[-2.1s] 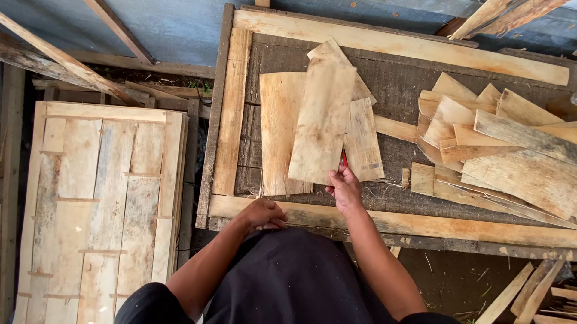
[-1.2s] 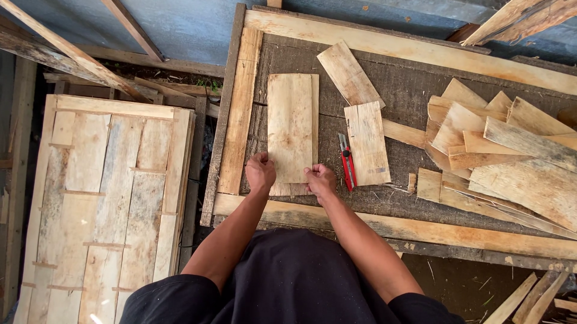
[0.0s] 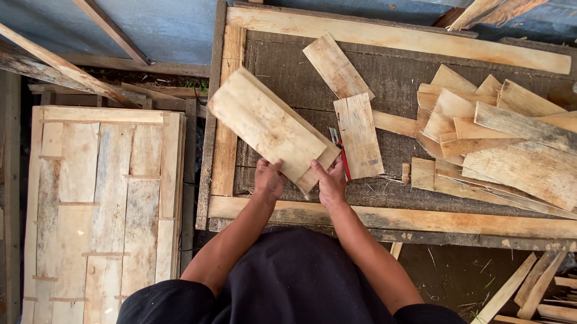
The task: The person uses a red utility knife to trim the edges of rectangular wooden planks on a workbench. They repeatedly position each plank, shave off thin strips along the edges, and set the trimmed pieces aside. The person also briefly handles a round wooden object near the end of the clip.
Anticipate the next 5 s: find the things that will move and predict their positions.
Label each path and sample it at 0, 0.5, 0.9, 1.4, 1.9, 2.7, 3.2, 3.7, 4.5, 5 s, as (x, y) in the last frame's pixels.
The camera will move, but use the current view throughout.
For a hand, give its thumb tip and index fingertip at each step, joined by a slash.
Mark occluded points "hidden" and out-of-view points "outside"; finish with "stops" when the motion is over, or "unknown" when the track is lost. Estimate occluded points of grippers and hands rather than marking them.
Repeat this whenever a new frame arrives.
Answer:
pale rectangular veneer plank: (268, 127) (277, 146) (262, 152) (268, 151) (289, 148) (306, 148) stops
orange-tinted wide veneer plank: (279, 129) (286, 142) (270, 146) (274, 144) (295, 141) (309, 142) stops
red utility knife: (342, 155) (342, 155) (336, 146) (355, 145) (343, 142) (351, 140) (350, 139) (355, 138) stops
left hand: (278, 160)/(273, 157) (226, 154)/(212, 151) (213, 166)/(204, 159) (221, 164)/(212, 156) (242, 159)/(233, 151) (256, 152)/(251, 151) (256, 153)/(253, 153) (258, 151)/(251, 151) (256, 147)/(253, 149) (256, 152)/(251, 140)
right hand: (312, 162)/(330, 150) (333, 150)/(350, 135) (342, 152)/(350, 142) (355, 162)/(366, 157) (336, 154)/(349, 155) (350, 153)/(362, 153) (351, 154)/(361, 151) (356, 151)/(363, 146) stops

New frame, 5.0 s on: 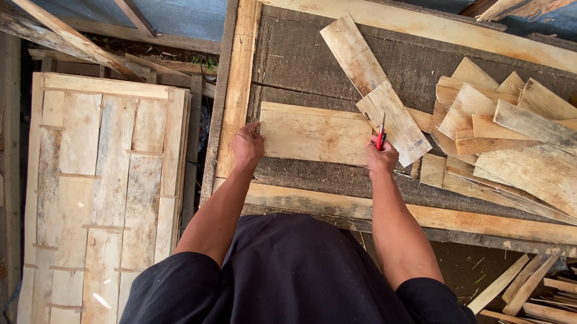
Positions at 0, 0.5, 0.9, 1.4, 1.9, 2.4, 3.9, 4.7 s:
pale rectangular veneer plank: (316, 136) (311, 133) (303, 131) (303, 130) (304, 131) (301, 131) stops
red utility knife: (381, 138) (375, 139) (369, 136) (369, 135) (368, 135) (367, 135) (384, 85) (361, 137)
short veneer plank with dark marks: (394, 123) (394, 123) (394, 123) (394, 123) (394, 123) (394, 123) (376, 64) (358, 57)
left hand: (262, 137)/(258, 124) (256, 131)/(255, 125) (249, 127)/(246, 124) (246, 125)/(246, 123) (246, 121)/(241, 118) (309, 143)/(329, 133) (329, 153)/(334, 140) (332, 160)/(332, 141)
right hand: (368, 143)/(373, 138) (363, 145)/(368, 139) (358, 144)/(361, 139) (356, 145)/(362, 138) (356, 144)/(363, 141) (354, 144)/(363, 145) (371, 101)/(401, 87) (358, 143)/(368, 127)

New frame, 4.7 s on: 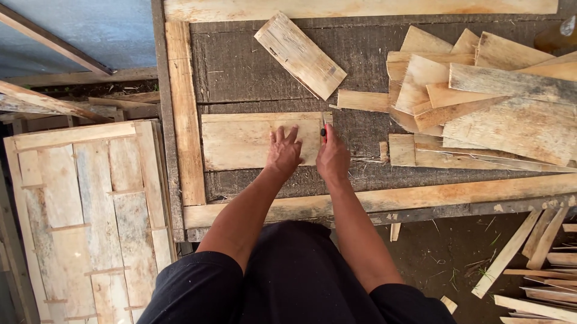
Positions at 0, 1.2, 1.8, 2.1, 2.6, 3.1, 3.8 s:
pale rectangular veneer plank: (261, 144) (262, 143) (259, 143) (259, 150) (299, 164) stops
left hand: (302, 164)/(298, 145) (303, 163)/(299, 146) (286, 172)/(293, 133) (273, 184)/(304, 155) (288, 198)/(320, 191) (298, 229)/(316, 175) (318, 186)/(309, 147)

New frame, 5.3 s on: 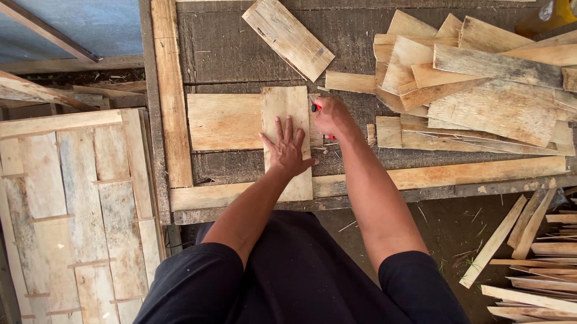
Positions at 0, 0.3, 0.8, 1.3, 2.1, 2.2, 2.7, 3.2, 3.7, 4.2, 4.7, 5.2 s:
red utility knife: (317, 110) (318, 109) (318, 108) (316, 111) (312, 120) (312, 124) (311, 151) (310, 166) (321, 158) (308, 119) (311, 126) (312, 164)
left hand: (316, 164)/(300, 128) (315, 165)/(303, 122) (315, 163)/(304, 122) (312, 153)/(300, 121) (308, 149)/(302, 119) (307, 150)/(302, 119) (305, 150)/(300, 119) (306, 150)/(301, 118) (302, 150)/(301, 121) (305, 156)/(302, 118) (302, 154)/(301, 117) (303, 151)/(301, 115)
right hand: (320, 116)/(317, 99) (323, 114)/(318, 98) (320, 111)/(316, 110) (323, 121)/(317, 100) (313, 129)/(315, 110) (316, 134)/(316, 115) (315, 162)/(314, 140) (313, 183)/(315, 161) (322, 171)/(322, 153) (311, 125)/(313, 109) (316, 136)/(313, 120) (317, 176)/(315, 157)

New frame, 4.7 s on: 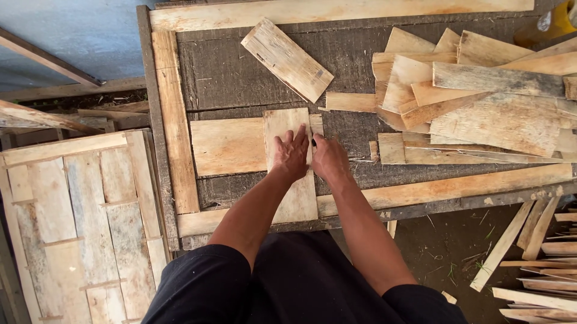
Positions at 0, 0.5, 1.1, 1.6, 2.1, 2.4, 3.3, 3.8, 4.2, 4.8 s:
red utility knife: (315, 143) (318, 180) (320, 143) (313, 130) (314, 165) (317, 185) (312, 133) (317, 174) (332, 184) (361, 154)
right hand: (320, 153)/(317, 137) (324, 193)/(321, 173) (323, 154)/(323, 134) (317, 141)/(317, 123) (319, 177)/(316, 163) (325, 199)/(320, 180) (317, 144)/(316, 125) (320, 185)/(315, 170) (334, 191)/(334, 184) (312, 146)/(329, 136)

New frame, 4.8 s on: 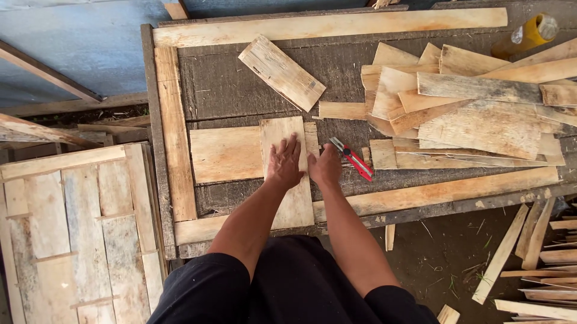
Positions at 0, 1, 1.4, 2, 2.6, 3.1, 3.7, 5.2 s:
pale rectangular veneer plank: (287, 172) (286, 173) (285, 173) (276, 173) (274, 172) (274, 173) (274, 173) (283, 167)
small veneer offcut scraps: (312, 141) (310, 141) (312, 138) (313, 142) (310, 133) (312, 128) (310, 130) hidden
left hand: (305, 175)/(297, 140) (304, 176)/(296, 140) (305, 174)/(303, 142) (298, 178)/(293, 149) (295, 180)/(291, 150) (295, 180)/(290, 150) (295, 182)/(290, 151) (285, 188)/(274, 159)
right hand: (308, 153)/(324, 144) (306, 154)/(321, 150) (323, 153)/(329, 154) (319, 143)/(325, 139) (300, 137)/(314, 137) (308, 135)/(311, 134) (319, 135)/(315, 131) (448, 238)/(441, 246)

